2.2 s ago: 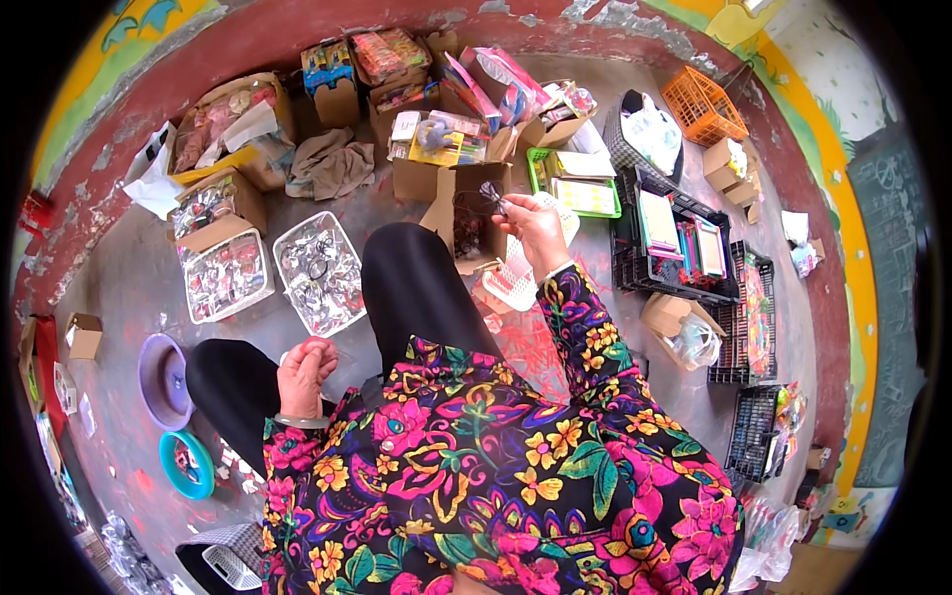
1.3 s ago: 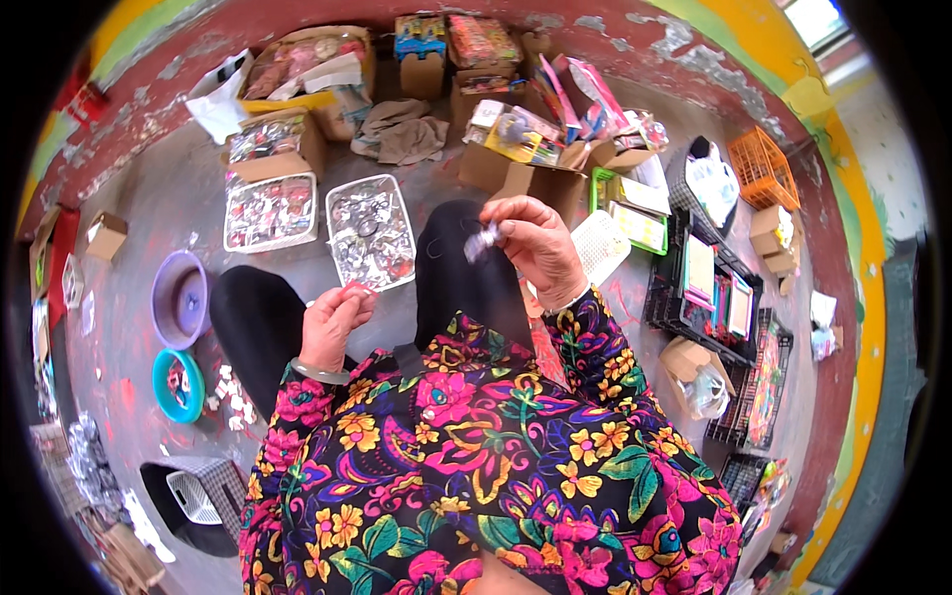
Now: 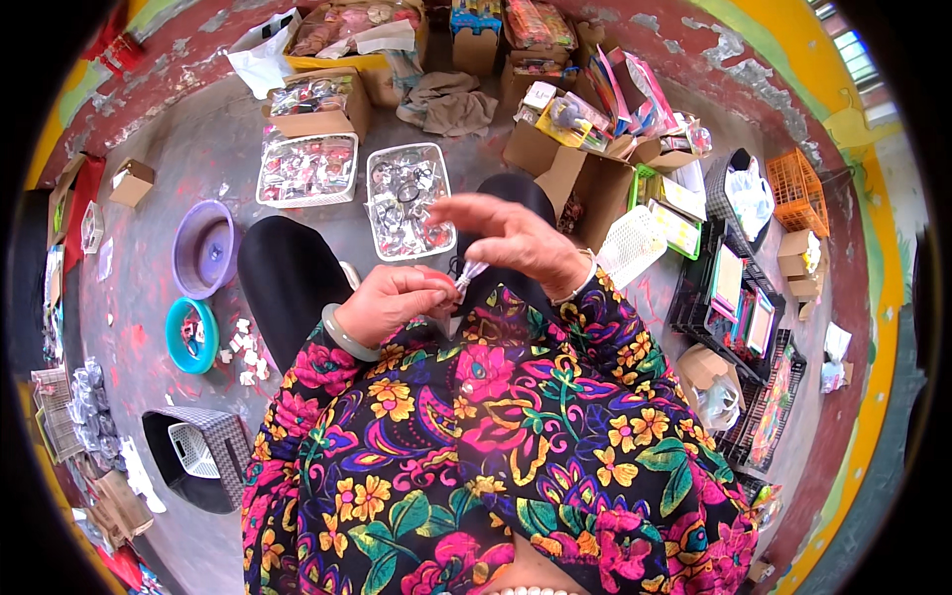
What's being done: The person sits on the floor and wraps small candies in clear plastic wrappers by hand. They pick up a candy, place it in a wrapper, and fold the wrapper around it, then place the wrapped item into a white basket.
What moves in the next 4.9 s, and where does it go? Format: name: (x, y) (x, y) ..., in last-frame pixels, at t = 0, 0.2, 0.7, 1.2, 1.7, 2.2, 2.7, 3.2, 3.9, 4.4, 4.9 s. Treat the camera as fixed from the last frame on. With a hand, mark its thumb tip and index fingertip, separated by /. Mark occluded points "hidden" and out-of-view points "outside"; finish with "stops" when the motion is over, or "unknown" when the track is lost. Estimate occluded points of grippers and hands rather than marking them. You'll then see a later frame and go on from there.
dark hair tie with purple bow: (467, 272) (469, 259) (458, 246) (434, 257) (448, 258) (437, 273) (429, 249) (437, 257) (432, 265) (433, 263) (429, 270)
clear plastic wrapper with red strip: (440, 295) (439, 290) (430, 280) (431, 282) (437, 283) (431, 289) (427, 264) (429, 274) stops
left hand: (437, 293)/(455, 291) (432, 282)/(450, 280) (426, 270)/(440, 265) (430, 268)/(432, 274) (428, 269)/(437, 273) (427, 259)/(444, 271) (400, 241)/(426, 240) (415, 251)/(438, 241) stops
right hand: (471, 255)/(437, 208) (452, 269)/(438, 262) (477, 233)/(472, 227) (460, 245)/(452, 234) (469, 243)/(462, 234) (451, 263)/(444, 258) (472, 227)/(473, 202) (461, 249)/(454, 234) (449, 260)/(439, 244) (447, 256)/(440, 238) (446, 268)/(434, 254)

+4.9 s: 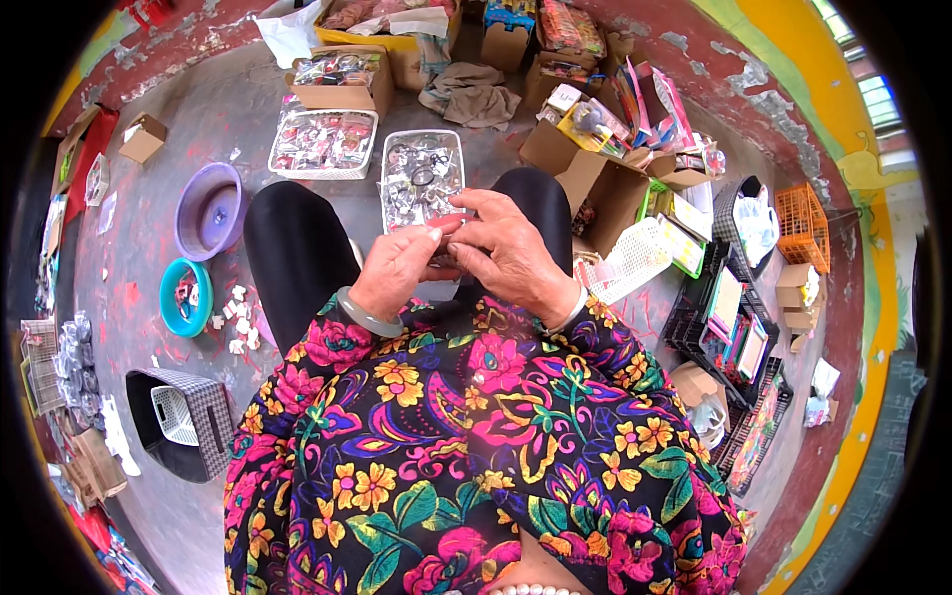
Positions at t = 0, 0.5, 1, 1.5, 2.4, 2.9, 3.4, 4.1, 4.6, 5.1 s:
clear plastic wrapper with red strip: (440, 260) (441, 259) (442, 260) (445, 263) (443, 256) (442, 252) (442, 253) (447, 276) stops
left hand: (431, 230)/(459, 222) (429, 227)/(455, 223) (431, 228)/(459, 220) (437, 240)/(455, 226) (425, 229)/(440, 223) (420, 220)/(440, 216) (431, 224)/(447, 220) (448, 241)/(464, 231) (448, 250)/(466, 237) (448, 254)/(466, 236)
right hand: (462, 253)/(451, 238) (470, 249)/(472, 235) (467, 248)/(459, 234) (465, 237)/(469, 220) (466, 231)/(464, 230) (473, 223)/(463, 227) (482, 227)/(478, 219) (462, 239)/(459, 228) (461, 248)/(464, 245) (461, 250)/(464, 242)

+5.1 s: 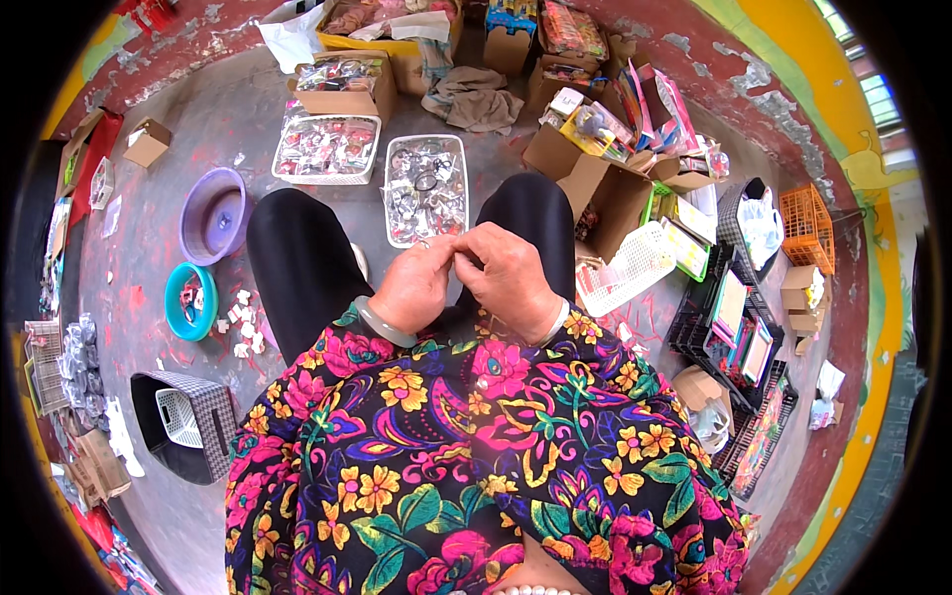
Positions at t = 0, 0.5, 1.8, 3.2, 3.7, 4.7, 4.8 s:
clear plastic wrapper with red strip: (451, 287) (453, 288) (452, 275) (434, 274) stops
left hand: (449, 259)/(467, 241) (450, 262)/(468, 244) (445, 257)/(461, 247) (420, 250)/(438, 242) (420, 249)/(436, 243) unknown
right hand: (462, 256)/(465, 248) (465, 256)/(465, 249) (484, 237)/(481, 234) (621, 354)/(623, 354) (628, 361)/(629, 370) (658, 331)/(645, 332) (666, 328)/(649, 327)

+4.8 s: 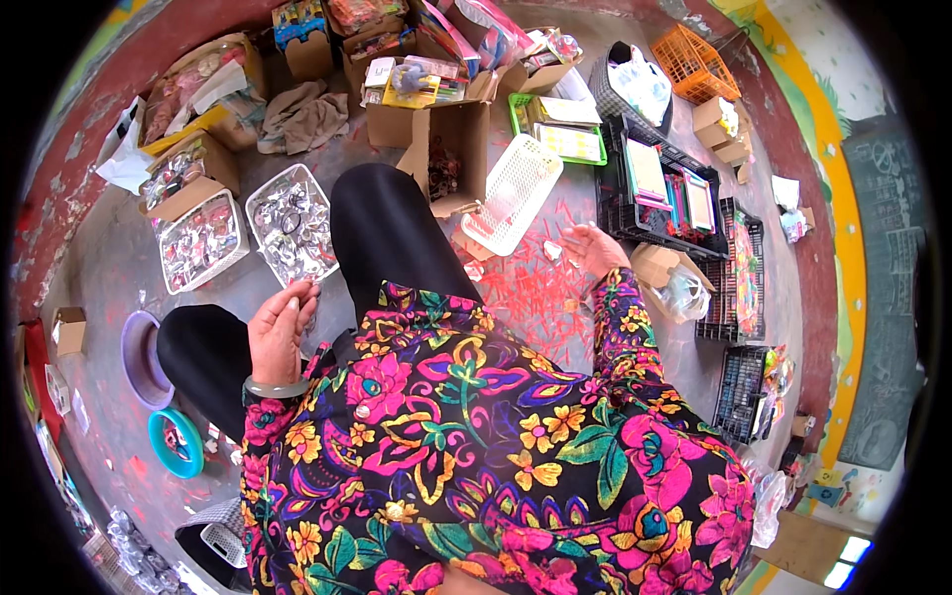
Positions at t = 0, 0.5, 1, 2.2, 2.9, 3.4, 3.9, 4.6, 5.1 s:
dark hair tie with purple bow: (308, 320) (310, 318) (315, 307) (329, 298) (324, 298) (320, 294) (323, 300) stops
clear plastic wrapper with red strip: (312, 315) (315, 313) (313, 300) (324, 298) stops
right hand: (582, 227)/(566, 234) (578, 193)/(555, 209) (365, 258)/(356, 244) (326, 266)/(319, 262) (333, 268)/(318, 270) (324, 254)/(313, 245) (321, 279)/(313, 277) (326, 259)/(321, 268) (325, 269)/(324, 277)

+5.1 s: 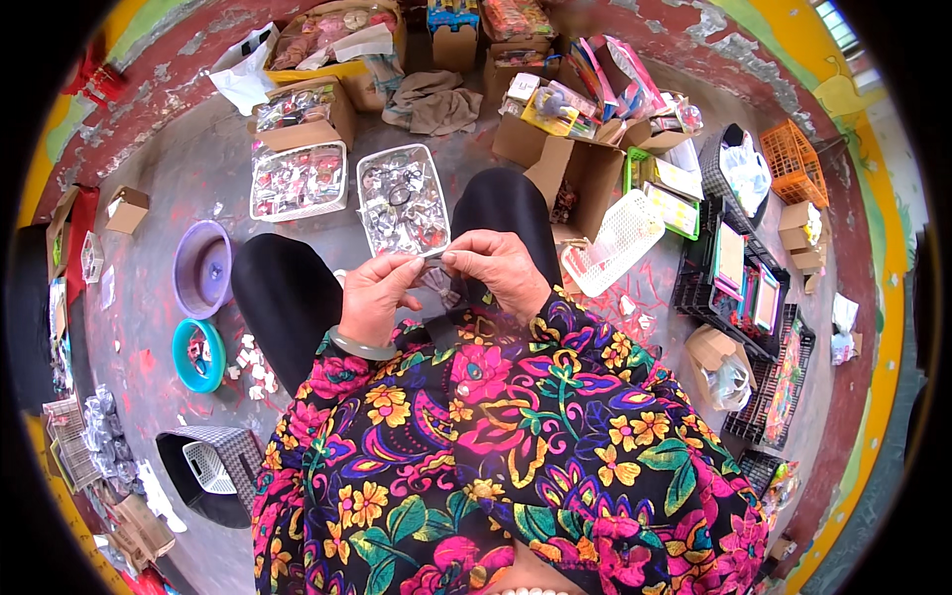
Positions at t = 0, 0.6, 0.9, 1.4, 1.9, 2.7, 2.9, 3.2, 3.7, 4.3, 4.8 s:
dark hair tie with purple bow: (437, 281) (403, 239) hidden hidden hidden hidden hidden hidden hidden hidden hidden
clear plastic wrapper with red strip: (434, 280) (403, 239) hidden hidden hidden hidden hidden hidden hidden hidden hidden
left hand: (412, 263)/(420, 259) (379, 225)/(383, 221) (388, 230)/(386, 224) (381, 259)/(376, 251) (354, 192)/(362, 208) (386, 267)/(387, 284) (388, 267)/(389, 284) (389, 266)/(392, 284) (393, 264)/(395, 282) stops
right hand: (451, 253)/(445, 260) (496, 234)/(492, 226) (490, 240)/(485, 232) (487, 249)/(484, 241) (579, 264)/(578, 270) (609, 247)/(609, 248) (606, 248)/(605, 250) (608, 252)/(607, 250) (609, 256)/(609, 256) (588, 257)/(588, 260) (604, 250)/(606, 248)

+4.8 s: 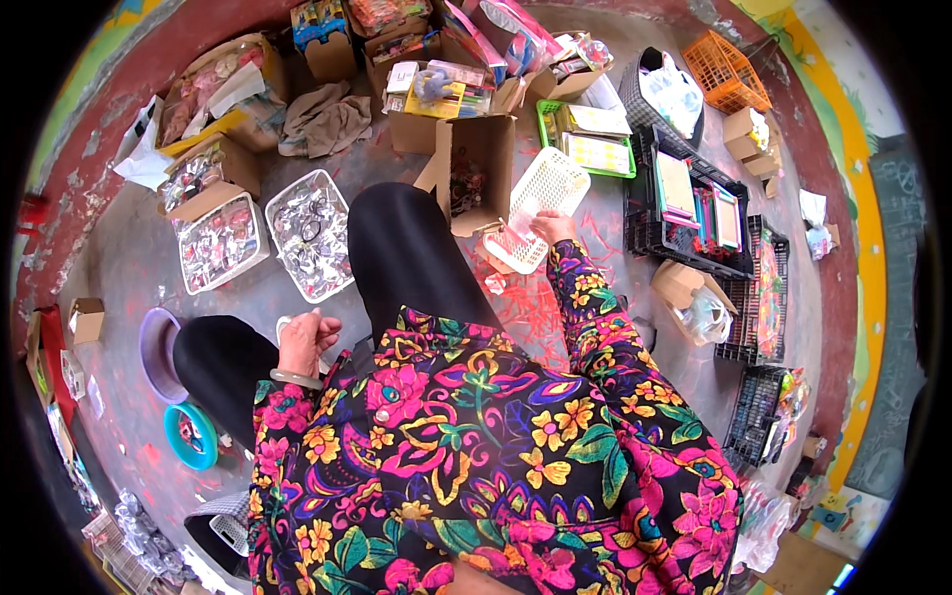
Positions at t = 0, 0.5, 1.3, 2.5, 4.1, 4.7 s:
clear plastic wrapper with red strip: (524, 225) (524, 224) (526, 230) (537, 230) (418, 169) (368, 182)
clear plastic wrapper with red strip: (524, 225) (524, 224) (526, 230) (537, 230) (455, 257) (438, 266)
left hand: (315, 307)/(325, 323) (315, 306)/(324, 323) (314, 306)/(323, 324) (314, 306)/(321, 323) (422, 215)/(430, 218) (370, 220)/(380, 217)
right hand: (534, 216)/(536, 213) (540, 216)/(542, 213) (543, 221)/(530, 219) (572, 217)/(565, 213) (460, 202)/(444, 194) (466, 250)/(461, 251)

